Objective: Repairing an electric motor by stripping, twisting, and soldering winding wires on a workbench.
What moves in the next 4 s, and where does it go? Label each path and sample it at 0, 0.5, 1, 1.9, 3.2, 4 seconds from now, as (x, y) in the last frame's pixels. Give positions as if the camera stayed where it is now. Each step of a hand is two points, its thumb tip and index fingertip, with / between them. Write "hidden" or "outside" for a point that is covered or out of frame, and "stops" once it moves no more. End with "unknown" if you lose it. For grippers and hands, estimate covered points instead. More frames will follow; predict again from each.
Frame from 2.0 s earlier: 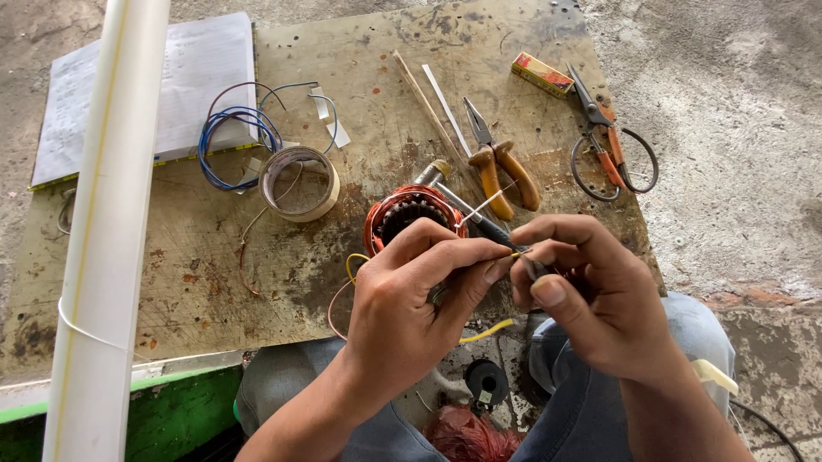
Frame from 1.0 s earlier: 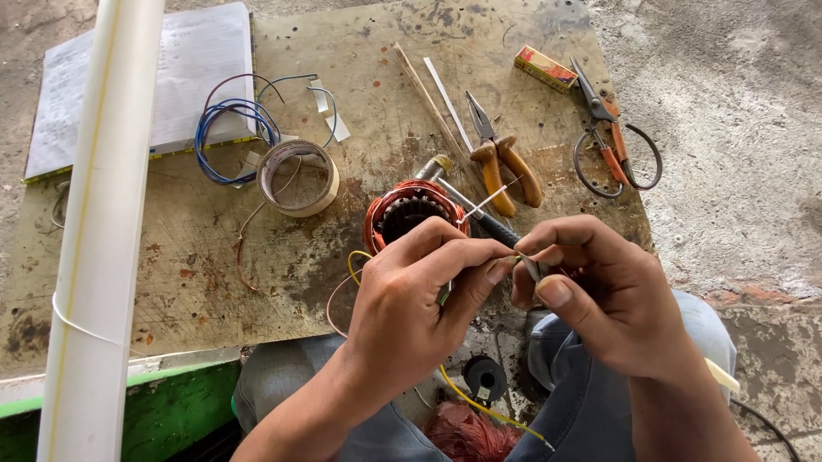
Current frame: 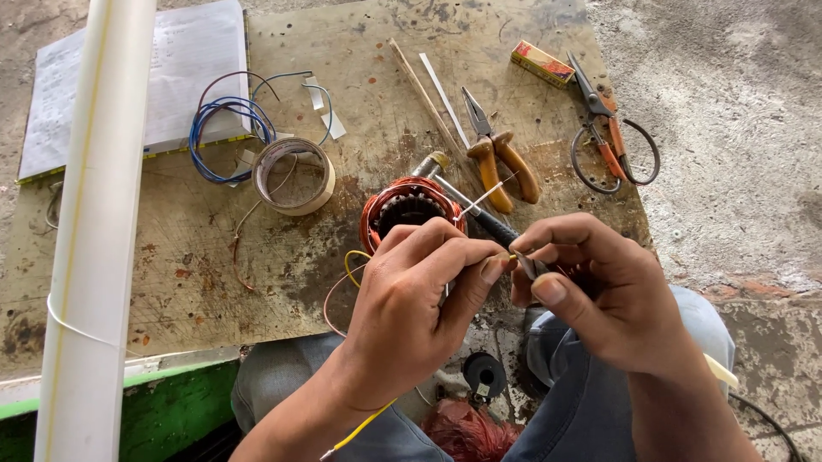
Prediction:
red utility knife: (537, 269) (539, 270) (539, 268) (543, 271) (553, 257) (568, 156)
yellow lead wire: (379, 412) (383, 411) (417, 387) (515, 263) (511, 260) (461, 252)
left hand: (499, 262)/(499, 260) (498, 263)/(502, 262) (496, 260)/(493, 268) (509, 261)/(498, 260) (500, 265)/(497, 269) (453, 268)/(462, 258)
right hand: (542, 285)/(525, 244) (544, 283)/(520, 249) (548, 277)/(521, 250) (537, 270)/(515, 252) (558, 264)/(521, 247) (538, 167)/(563, 134)

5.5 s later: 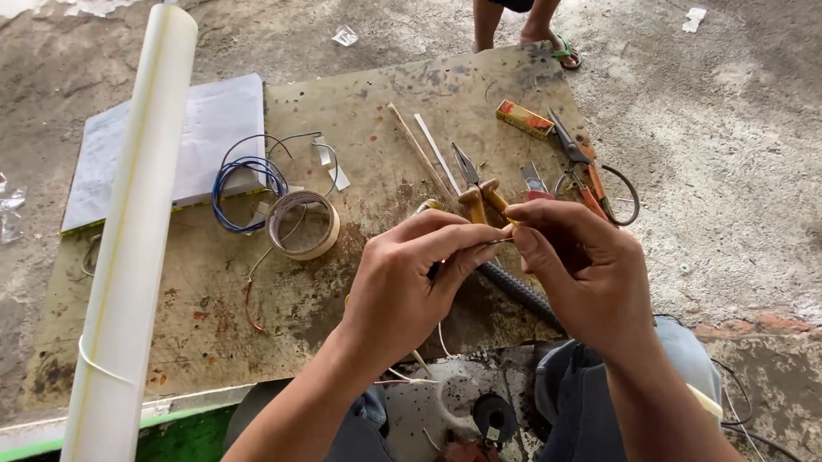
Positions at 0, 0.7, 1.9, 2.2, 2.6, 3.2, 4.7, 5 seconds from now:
yellow lead wire: (511, 228) (520, 316) (533, 331) (576, 304) (533, 268) (506, 233) (522, 246) (521, 243)
left hand: (490, 253)/(499, 231) (526, 287)/(521, 262) (482, 278)/(481, 280) (524, 285)/(521, 290) (499, 255)/(492, 218) (495, 261)/(501, 249) (511, 264)/(513, 251) (506, 261)/(509, 252)
right hand: (518, 238)/(514, 213) (541, 284)/(554, 283) (716, 324)/(745, 279) (517, 313)/(534, 293) (538, 237)/(544, 210) (518, 258)/(519, 242) (524, 261)/(532, 249) (522, 260)/(525, 250)

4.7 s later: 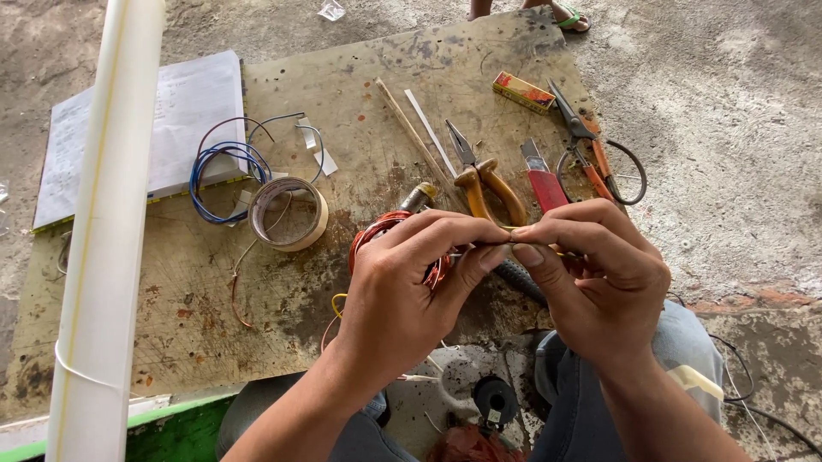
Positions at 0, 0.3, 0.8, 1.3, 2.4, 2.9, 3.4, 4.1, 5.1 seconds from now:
yellow lead wire: (516, 231) (515, 228) (533, 254) (508, 243) (501, 248) (501, 255) (502, 250) (508, 251) (562, 258)
left hand: (503, 252)/(505, 237) (498, 249)/(502, 238) (493, 242)/(493, 237) (491, 239)/(490, 237) (487, 240)/(490, 244) (488, 246)/(489, 238) (490, 241)/(492, 243) (495, 248)/(498, 244) (489, 237)/(489, 239)
right hand: (519, 246)/(527, 233) (517, 245)/(519, 235) (507, 254)/(526, 235) (508, 250)/(508, 239) (498, 254)/(508, 249) (512, 241)/(504, 243) (506, 255)/(510, 243) (512, 245)/(510, 259) (506, 256)/(509, 239)

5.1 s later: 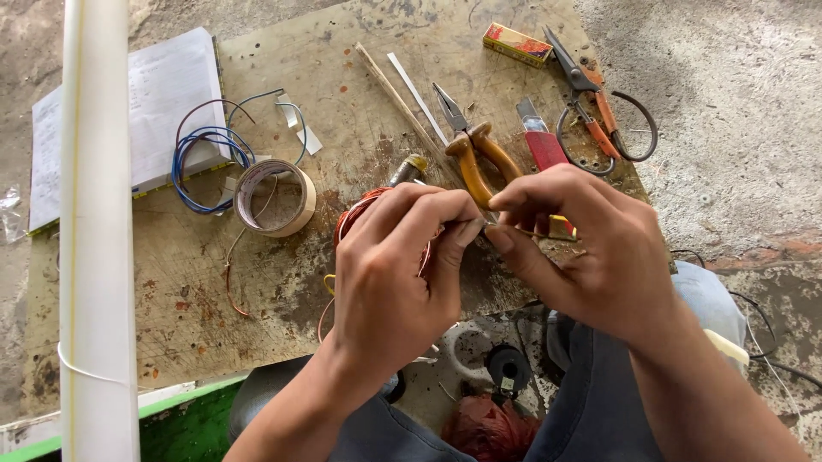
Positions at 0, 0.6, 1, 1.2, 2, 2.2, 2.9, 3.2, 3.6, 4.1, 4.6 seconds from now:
yellow lead wire: (555, 231) (491, 219) (532, 227) (530, 226) (484, 222) (482, 221) (482, 222) (534, 231) (529, 231) (527, 242) (531, 230)
right hand: (495, 231)/(498, 213) (488, 221)/(494, 211) (483, 232)/(494, 213) (485, 232)/(492, 212) (485, 218)/(488, 215) (485, 220)/(489, 216) (489, 239)/(488, 220) (484, 220)/(487, 216) (481, 228)/(484, 216) (494, 210)/(490, 224) (488, 224)/(493, 211)

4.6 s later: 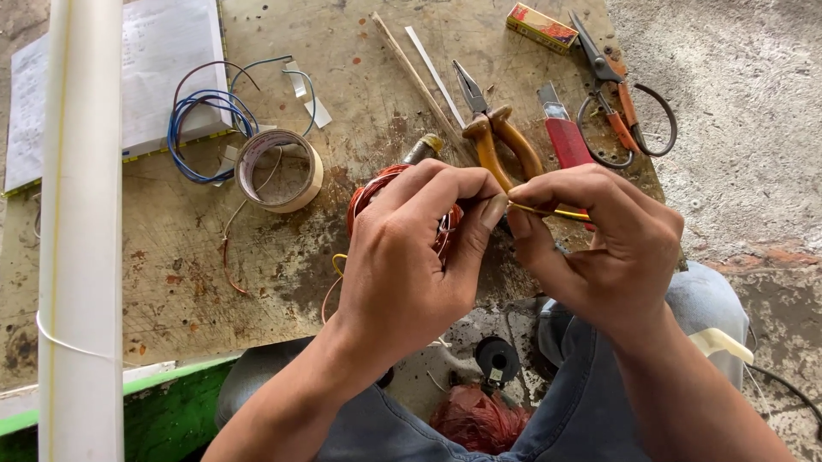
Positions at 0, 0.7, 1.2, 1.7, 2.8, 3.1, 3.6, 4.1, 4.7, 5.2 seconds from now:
yellow lead wire: (565, 214) (562, 221) (565, 227) (514, 207) (559, 208) (510, 207) (560, 184) (626, 240) (610, 287) (556, 220)
left hand: (500, 201)/(494, 198) (501, 200)/(497, 201) (501, 201)/(496, 203) (500, 200)/(496, 200) (496, 212)/(487, 201) (486, 207)/(478, 202) (472, 199)/(462, 194) (488, 229)/(473, 208) (507, 257)/(504, 228) (491, 236)/(480, 224)
right hand: (514, 208)/(522, 195) (510, 216)/(520, 201) (513, 220)/(520, 199) (512, 221)/(520, 199) (512, 212)/(526, 195) (511, 197)/(514, 196) (501, 204)/(515, 161) (553, 260)/(569, 174) (529, 311)/(542, 224) (503, 252)/(524, 235)

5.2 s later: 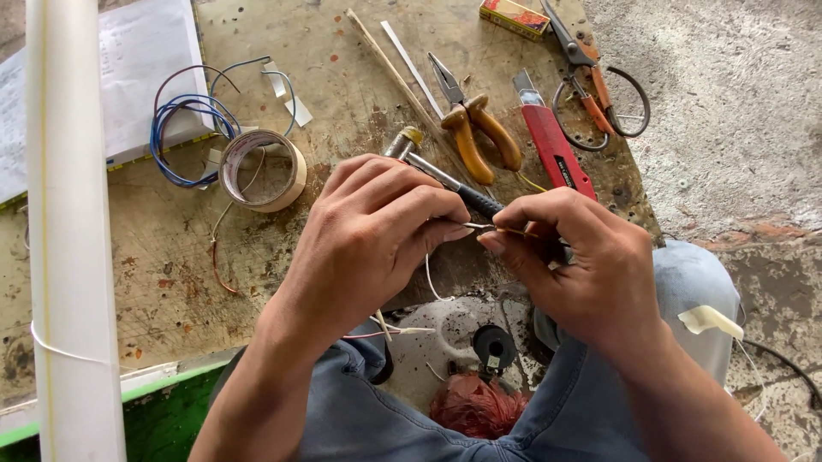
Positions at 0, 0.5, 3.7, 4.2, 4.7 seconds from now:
yellow lead wire: (533, 205) (526, 228) hidden (563, 248) (563, 248)
teal-handled soldering iron: hidden hidden (547, 185) (623, 135) hidden
right hand: (486, 240)/(505, 222) (483, 229)/(495, 222) (566, 183)/(567, 179) (631, 152)/(636, 146) outside

